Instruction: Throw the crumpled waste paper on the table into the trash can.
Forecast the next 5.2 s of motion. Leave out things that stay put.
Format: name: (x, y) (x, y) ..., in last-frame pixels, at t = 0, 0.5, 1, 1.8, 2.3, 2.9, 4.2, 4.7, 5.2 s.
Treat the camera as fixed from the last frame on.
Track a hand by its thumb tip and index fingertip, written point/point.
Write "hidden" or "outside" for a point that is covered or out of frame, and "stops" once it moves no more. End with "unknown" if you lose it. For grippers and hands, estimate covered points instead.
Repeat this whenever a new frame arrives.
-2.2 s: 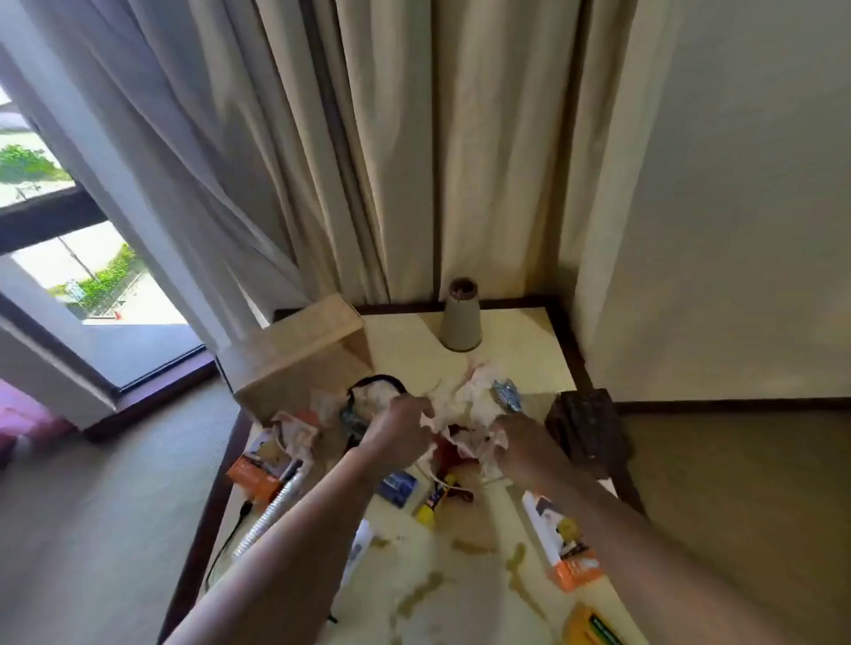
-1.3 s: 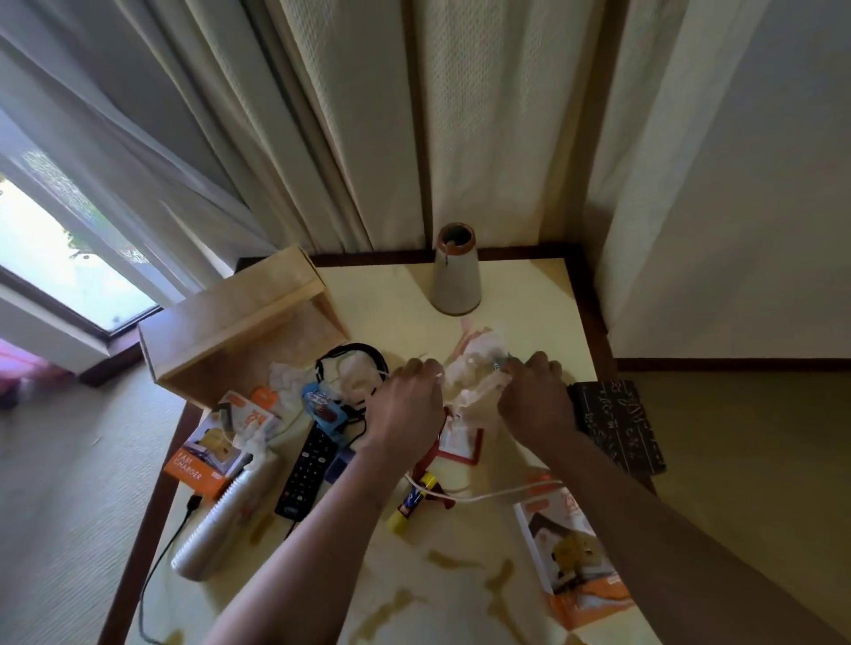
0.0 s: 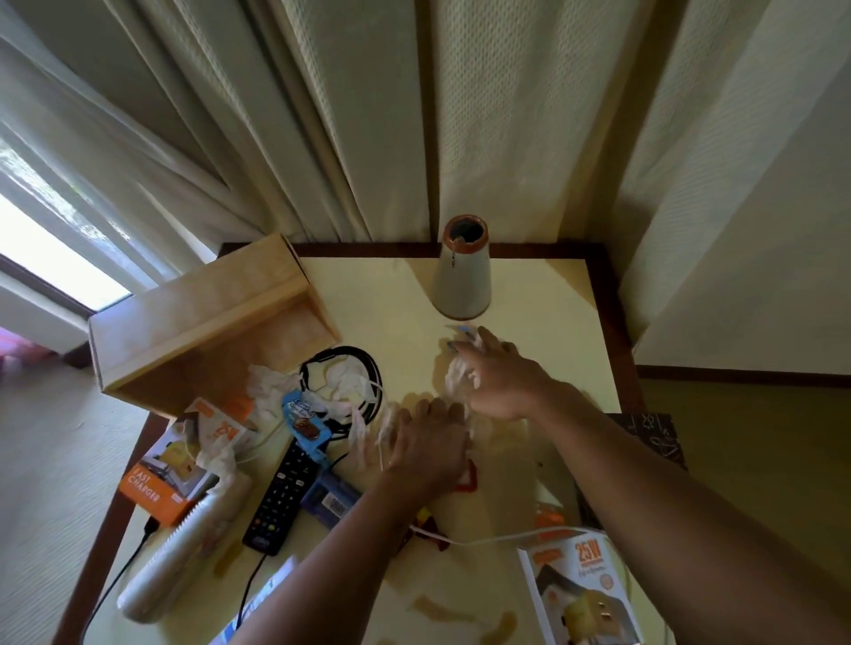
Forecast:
large crumpled white paper with foil scrap: (461, 366) (458, 372) (438, 391) (511, 447) outside outside outside hidden hidden
crumpled white tissue: (394, 423) (380, 429) (367, 435) (336, 393) outside outside hidden hidden hidden
left hand: (465, 435)/(452, 413) (406, 398)/(424, 373) (338, 429)/(337, 398) (344, 382)/(362, 404) outside outside outside outside (200, 489)/(224, 431)
right hand: (469, 388)/(454, 341) (488, 377)/(476, 352) (450, 423)/(447, 392) (507, 452)/(520, 439) outside outside outside outside (341, 498)/(345, 464)

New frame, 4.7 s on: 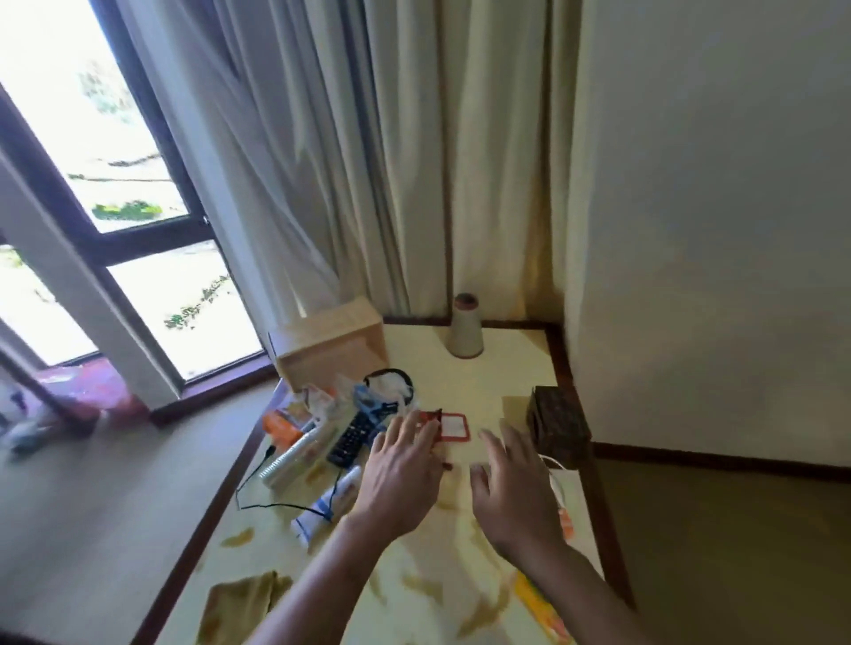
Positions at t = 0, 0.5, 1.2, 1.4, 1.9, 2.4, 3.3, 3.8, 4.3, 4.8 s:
crumpled white tissue: (388, 387) (388, 387) (388, 391) (385, 384) (381, 387) (396, 365) (410, 400) (437, 384) (656, 570) outside
crumpled white paper wad: (343, 387) (343, 387) (343, 387) (346, 387) (357, 410) (352, 383) hidden hidden hidden hidden
blue snack wrapper: (371, 403) (371, 403) (371, 403) (371, 403) (371, 403) (371, 403) (376, 406) (375, 340) (607, 513) outside
left hand: (438, 453)/(435, 417) (316, 411)/(329, 387) (323, 389)/(325, 391) (329, 364)/(334, 364) (342, 393)/(338, 386) (344, 366)/(343, 371) (359, 401)/(366, 394) (370, 342)/(382, 345) (598, 486)/(630, 522) outside
right hand: (474, 458)/(481, 423) (392, 415)/(394, 405) (393, 396)/(393, 390) (395, 400)/(388, 401) (390, 388)/(383, 378) (400, 358)/(395, 359) (416, 395)/(410, 401) (439, 375)/(434, 367) (686, 575)/(682, 554) outside

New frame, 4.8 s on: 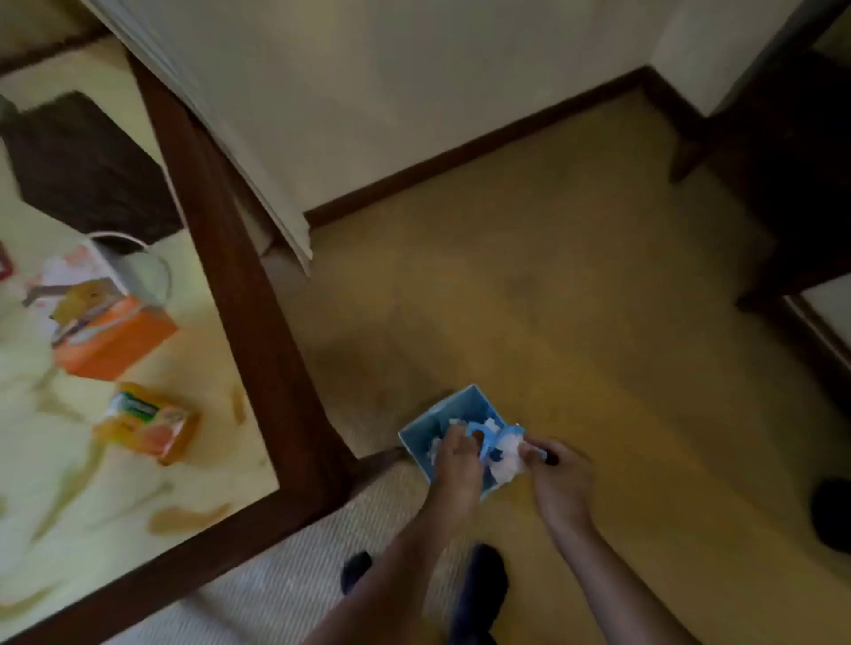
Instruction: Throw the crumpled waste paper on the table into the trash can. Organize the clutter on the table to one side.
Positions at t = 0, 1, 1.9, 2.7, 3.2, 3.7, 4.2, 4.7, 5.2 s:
crumpled white tissue: (507, 453) (479, 458) hidden hidden hidden hidden hidden hidden hidden
orange and white charger box: (100, 313) (100, 313) (100, 313) (48, 290) outside outside outside stops
yellow soap packet: (146, 423) (146, 423) (126, 408) (155, 290) outside outside outside stops
white cable: (16, 332) (16, 332) (16, 332) (91, 254) outside outside outside stops
left hand: (473, 441)/(482, 447) (459, 422)/(454, 407) (15, 391)/(7, 317) (43, 331)/(8, 259) outside outside outside outside outside
right hand: (524, 450)/(518, 444) (492, 426)/(489, 410) (65, 455)/(107, 393) (87, 304)/(136, 277) outside outside outside outside outside

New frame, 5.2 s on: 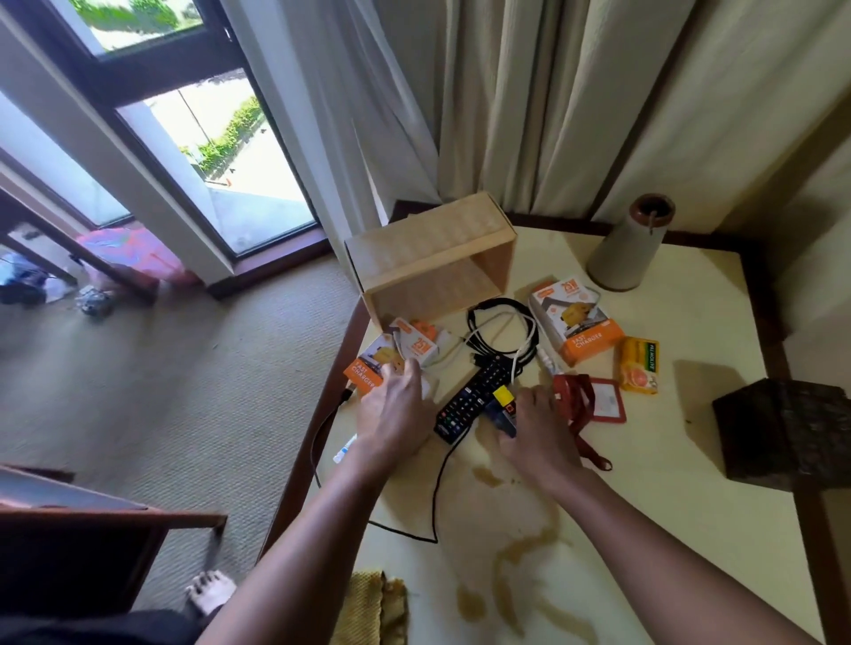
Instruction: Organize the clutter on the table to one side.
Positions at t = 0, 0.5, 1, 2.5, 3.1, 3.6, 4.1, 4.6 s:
orange and white charger box: (388, 358) (388, 358) (388, 358) (408, 347) (406, 337) (547, 195) (602, 244) (558, 272)
yellow and black glue stick: (507, 400) (580, 384) (699, 309) (676, 326) stops
small blue packet: (501, 419) (548, 388) (673, 315) (688, 339) stops
white and blue tube: (366, 432) (405, 398) (624, 264) (621, 315) stops
stack of paper cups: (416, 386) (454, 350) (614, 298) (653, 309) (653, 309) hidden hidden hidden
black remote control: (472, 398) (472, 398) hidden (465, 408) (478, 401) (625, 257) (666, 298) (667, 294)
left hand: (429, 390)/(411, 357) (456, 378)/(450, 337) (645, 294)/(625, 267) (434, 390)/(407, 315) (423, 352)/(400, 303) (570, 193)/(548, 134) (614, 266)/(604, 217) (575, 327)/(545, 262)
right hand: (493, 425)/(513, 393) (547, 395)/(557, 393) (676, 305)/(683, 324) (496, 415)/(455, 375) (507, 396)/(481, 379) (620, 273)/(629, 252) (659, 297)/(666, 304) (640, 354)/(661, 340)

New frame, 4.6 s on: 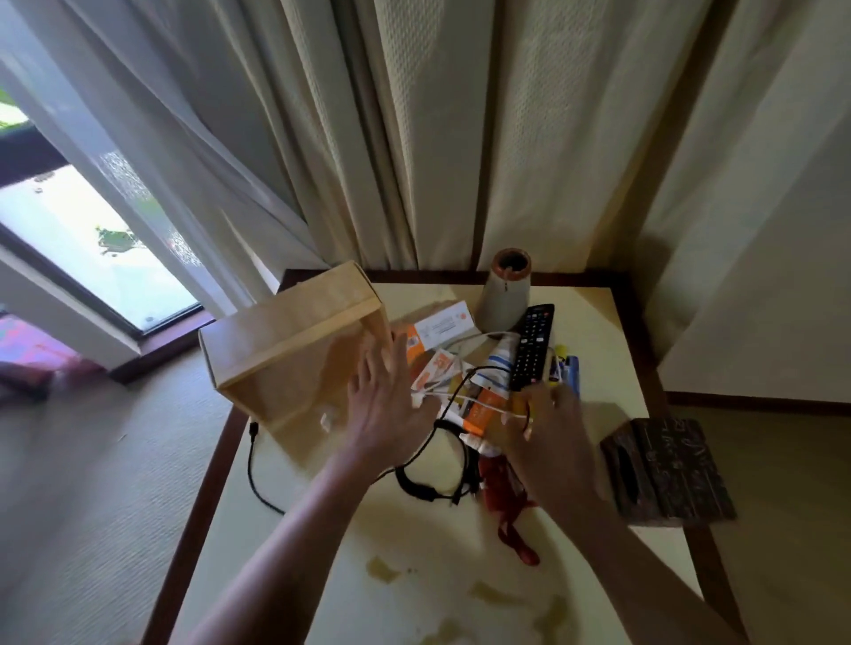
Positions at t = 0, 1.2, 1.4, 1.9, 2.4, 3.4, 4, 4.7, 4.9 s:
small white paper scrap: (328, 420) hidden hidden hidden hidden (526, 553) outside outside hidden
coiled black cable: (437, 463) (440, 484) (445, 470) (439, 471) stops
red badge holder with lanyard: (505, 485) (556, 417) (557, 358) (491, 344) stops
left hand: (437, 398)/(404, 332) (418, 235)/(449, 223) (435, 243)/(454, 219) (429, 308)/(439, 317) (331, 420)/(335, 404) (521, 515)/(524, 530) outside outside outside
right hand: (508, 415)/(525, 397) (588, 384)/(579, 362) (610, 335)/(601, 313) (520, 314)/(525, 318) (443, 428)/(446, 384) (628, 594)/(613, 558) outside outside outside

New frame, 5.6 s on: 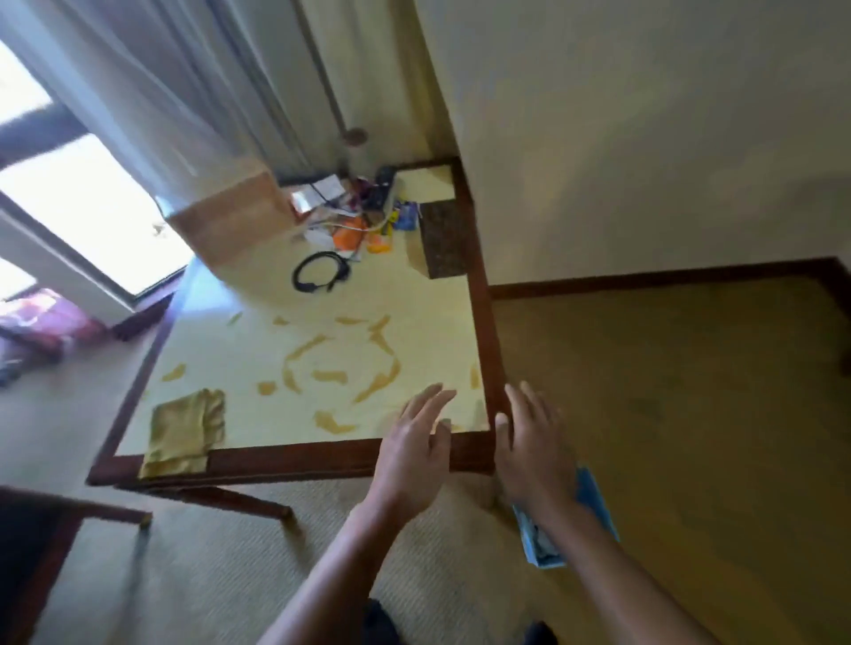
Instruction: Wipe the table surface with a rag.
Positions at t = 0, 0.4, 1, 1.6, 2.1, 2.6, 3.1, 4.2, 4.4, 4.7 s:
mustard yellow rag: (183, 431) (183, 431) (178, 431) (230, 309) (241, 288) (211, 314) (248, 299) (251, 341) (247, 320) (168, 425)
left hand: (443, 418)/(453, 389) (204, 418)/(216, 392) (99, 399)/(140, 415) (136, 358)/(157, 365) stops
right hand: (505, 413)/(511, 385) (258, 395)/(267, 363) (147, 441)/(169, 408) (208, 305)/(237, 284) (215, 288)/(243, 271) (184, 319)/(204, 295) (222, 301)/(248, 279) (225, 345)/(247, 320) (218, 321)/(246, 302) (145, 439)/(157, 405)

